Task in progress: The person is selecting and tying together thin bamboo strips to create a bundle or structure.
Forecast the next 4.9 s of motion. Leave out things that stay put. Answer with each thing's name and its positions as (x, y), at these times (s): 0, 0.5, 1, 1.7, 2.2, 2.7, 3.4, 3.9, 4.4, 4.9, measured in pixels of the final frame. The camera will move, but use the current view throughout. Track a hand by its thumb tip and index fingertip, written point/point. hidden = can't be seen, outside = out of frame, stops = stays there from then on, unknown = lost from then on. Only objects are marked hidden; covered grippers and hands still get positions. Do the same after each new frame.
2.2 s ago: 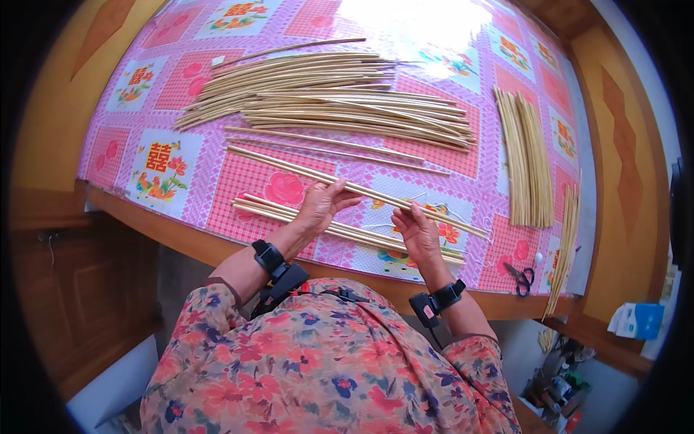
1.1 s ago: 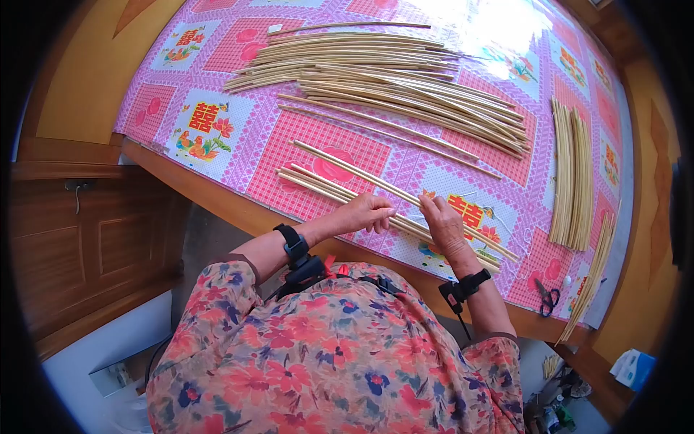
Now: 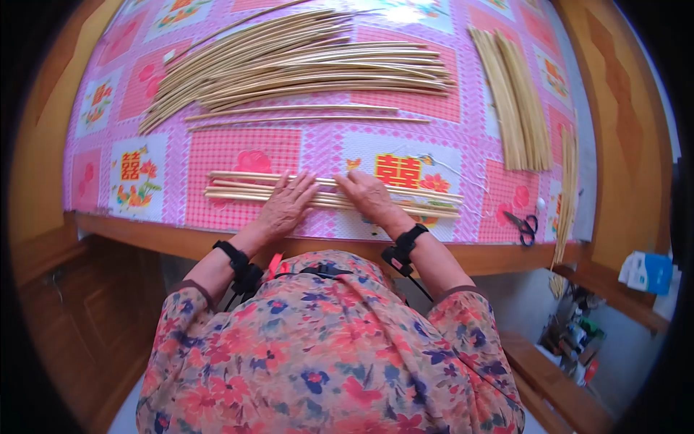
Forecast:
pair of bamboo strips: (334, 182) (327, 184) (325, 184) (336, 178) (348, 187) (355, 179) (333, 149) (345, 151) stops
white string: (434, 163) (434, 163) (434, 163) (434, 163) (434, 163) (434, 163) (426, 166) (403, 181) (393, 183) (395, 182)
left hand: (307, 206)/(315, 182) (308, 210)/(317, 192) (309, 209)/(318, 193) (337, 177)/(335, 183) (344, 185)/(343, 198) (346, 180)/(339, 192) (330, 147)/(333, 163) (344, 148)/(348, 163) (344, 152)/(349, 166) (337, 151)/(345, 166)
right hand: (345, 187)/(340, 176) (347, 186)/(337, 175) (348, 186)/(337, 175) (349, 179)/(337, 165) (355, 191)/(354, 185) (361, 177)/(360, 166) (404, 152)/(404, 151) (372, 166)/(374, 166) (360, 171)/(362, 170) (359, 174)/(354, 163)

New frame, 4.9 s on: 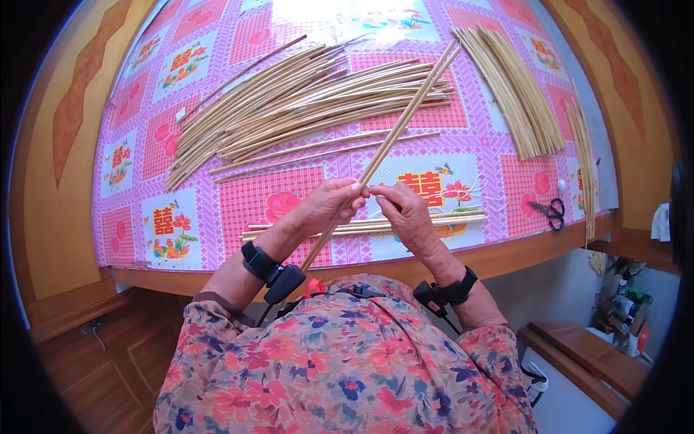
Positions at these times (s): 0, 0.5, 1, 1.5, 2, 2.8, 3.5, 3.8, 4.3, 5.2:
pair of bamboo strips: (363, 182) (363, 185) (364, 189) (367, 194) (369, 203) (367, 212) (367, 218) (365, 220) (365, 221) (368, 203)
white string: (418, 197) (417, 199) (416, 201) (414, 204) (413, 214) (407, 218) (406, 219) (403, 220) (399, 222) (389, 207)
left hand: (358, 180)/(368, 193) (357, 185)/(366, 197) (359, 189)/(366, 201) (364, 196)/(370, 208) (365, 203)/(373, 216) (361, 212)/(370, 227) (366, 221)/(365, 237) (363, 224)/(363, 241) (364, 225)/(362, 241) (368, 210)/(365, 219)
right hand: (382, 198)/(376, 188) (381, 203)/(373, 193) (379, 204)/(373, 198) (384, 207)/(381, 204) (383, 221)/(378, 221) (379, 223)/(375, 224) (382, 229)/(377, 229) (378, 232)/(373, 230) (373, 224)/(369, 226) (371, 191)/(364, 197)

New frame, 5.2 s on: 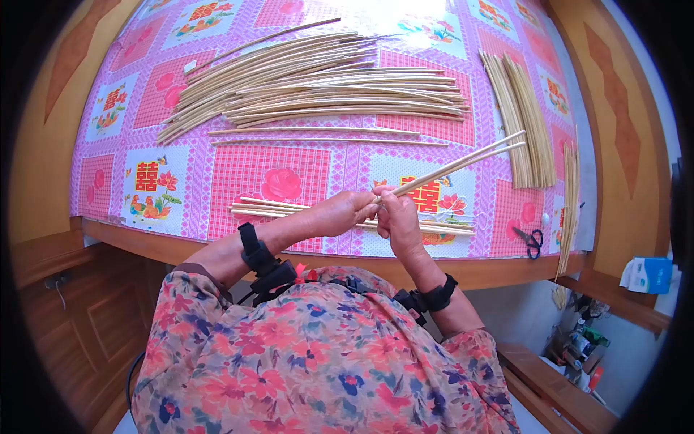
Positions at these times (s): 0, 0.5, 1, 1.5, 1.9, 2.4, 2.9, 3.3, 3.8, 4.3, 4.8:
pair of bamboo strips: (380, 199) (373, 185) (361, 186) (360, 196) (356, 190) (362, 188) (363, 192) (359, 194) stops
white string: (401, 206) (395, 204) (384, 206) (419, 166) (469, 148) (382, 191) (382, 195) (412, 134) (431, 134) (413, 145) (411, 145)
left hand: (379, 205)/(372, 213) (376, 188)/(364, 190) (372, 186)/(362, 187) (369, 200)/(355, 197) (361, 193)/(350, 188) (368, 194)/(356, 191) (371, 196)/(358, 193) (365, 195)/(353, 193) (358, 196)/(350, 195) (365, 198)/(354, 196) (365, 200)/(352, 198)
right hand: (386, 187)/(375, 192) (402, 188)/(409, 181) (379, 176)/(387, 178) (481, 93)/(469, 96) (568, 57)/(560, 65) (383, 185)/(376, 176) (383, 183)/(384, 179) (460, 88)/(453, 91) (506, 79)/(498, 80) (380, 188)/(375, 182) (373, 193)/(373, 191)

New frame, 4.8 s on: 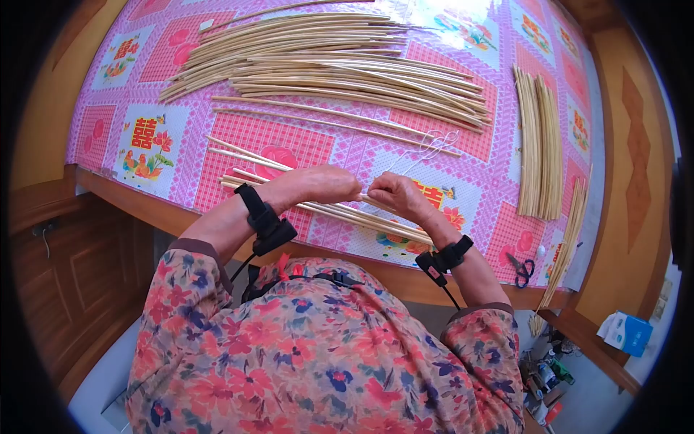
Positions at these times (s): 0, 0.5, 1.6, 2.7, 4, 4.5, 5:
pair of bamboo strips: (356, 195) (352, 192) (351, 186) stops
white string: (423, 150) (416, 145) (414, 142) (416, 137) (416, 147) (411, 148) (416, 151)
left hand: (361, 198)/(349, 193) (359, 194)/(347, 191) (356, 188)/(362, 180) (367, 212)/(381, 184) (358, 214)/(370, 187) unknown
right hand: (372, 192)/(372, 189) (409, 132)/(402, 139) (416, 121)/(408, 126) (413, 104)/(405, 109) (408, 200)/(413, 199) (403, 203)/(406, 199) (405, 196)/(406, 194)

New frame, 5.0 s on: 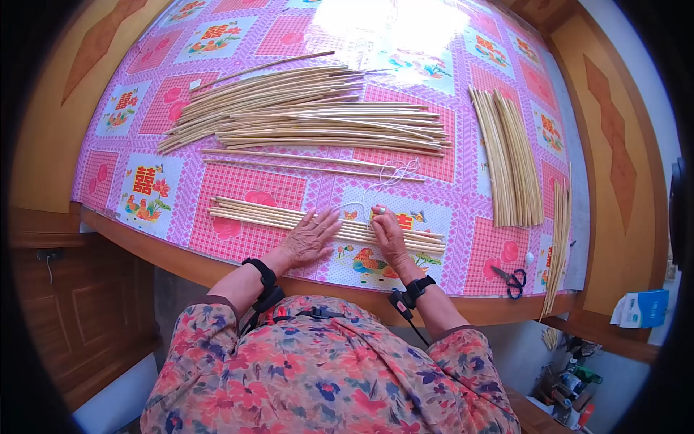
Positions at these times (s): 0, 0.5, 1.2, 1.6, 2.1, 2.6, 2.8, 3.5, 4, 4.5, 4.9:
white string: (385, 184) (394, 183) (395, 184) (393, 188) (366, 200) stops
long pale bamboo strips: (309, 158) (309, 158) (302, 158) (298, 159) (315, 161) (301, 165) (297, 160) (309, 136) (295, 154) (305, 164) (308, 171)
right hand: (373, 224)/(373, 222) (405, 201)/(405, 198) (432, 202)/(433, 202) (436, 206)/(437, 204) (426, 171)/(422, 168) (385, 148)/(384, 147) (372, 152)/(374, 150) (379, 148)/(381, 144) (374, 160)/(376, 159) (355, 162)/(353, 146) (359, 167)/(352, 155)

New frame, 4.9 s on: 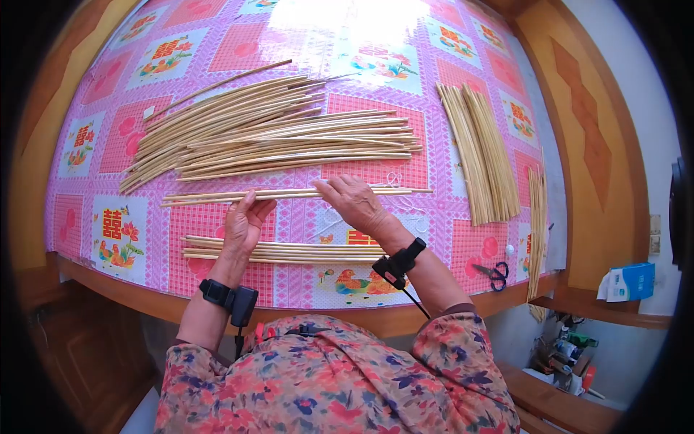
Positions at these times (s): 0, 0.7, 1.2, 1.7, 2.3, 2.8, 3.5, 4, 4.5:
long pale bamboo strips: (276, 194) (250, 199) (256, 198) (259, 185) (273, 167) (271, 174) (243, 192) (239, 198) (242, 206)
left hand: (251, 191)/(254, 188) (252, 193)/(262, 192) (241, 191)/(250, 187) (227, 178)/(238, 181) (264, 198)/(271, 201) (276, 211)/(280, 214) (250, 187)/(258, 182) (245, 195)/(256, 189) (250, 208)/(257, 194)
right hand: (331, 193)/(321, 181) (344, 201)/(337, 191) (343, 179)/(344, 173) (352, 173)/(354, 166) (344, 162)/(341, 158) (342, 162)/(344, 158) (334, 209)/(345, 218) (332, 218)/(329, 211) (333, 223)/(340, 234)

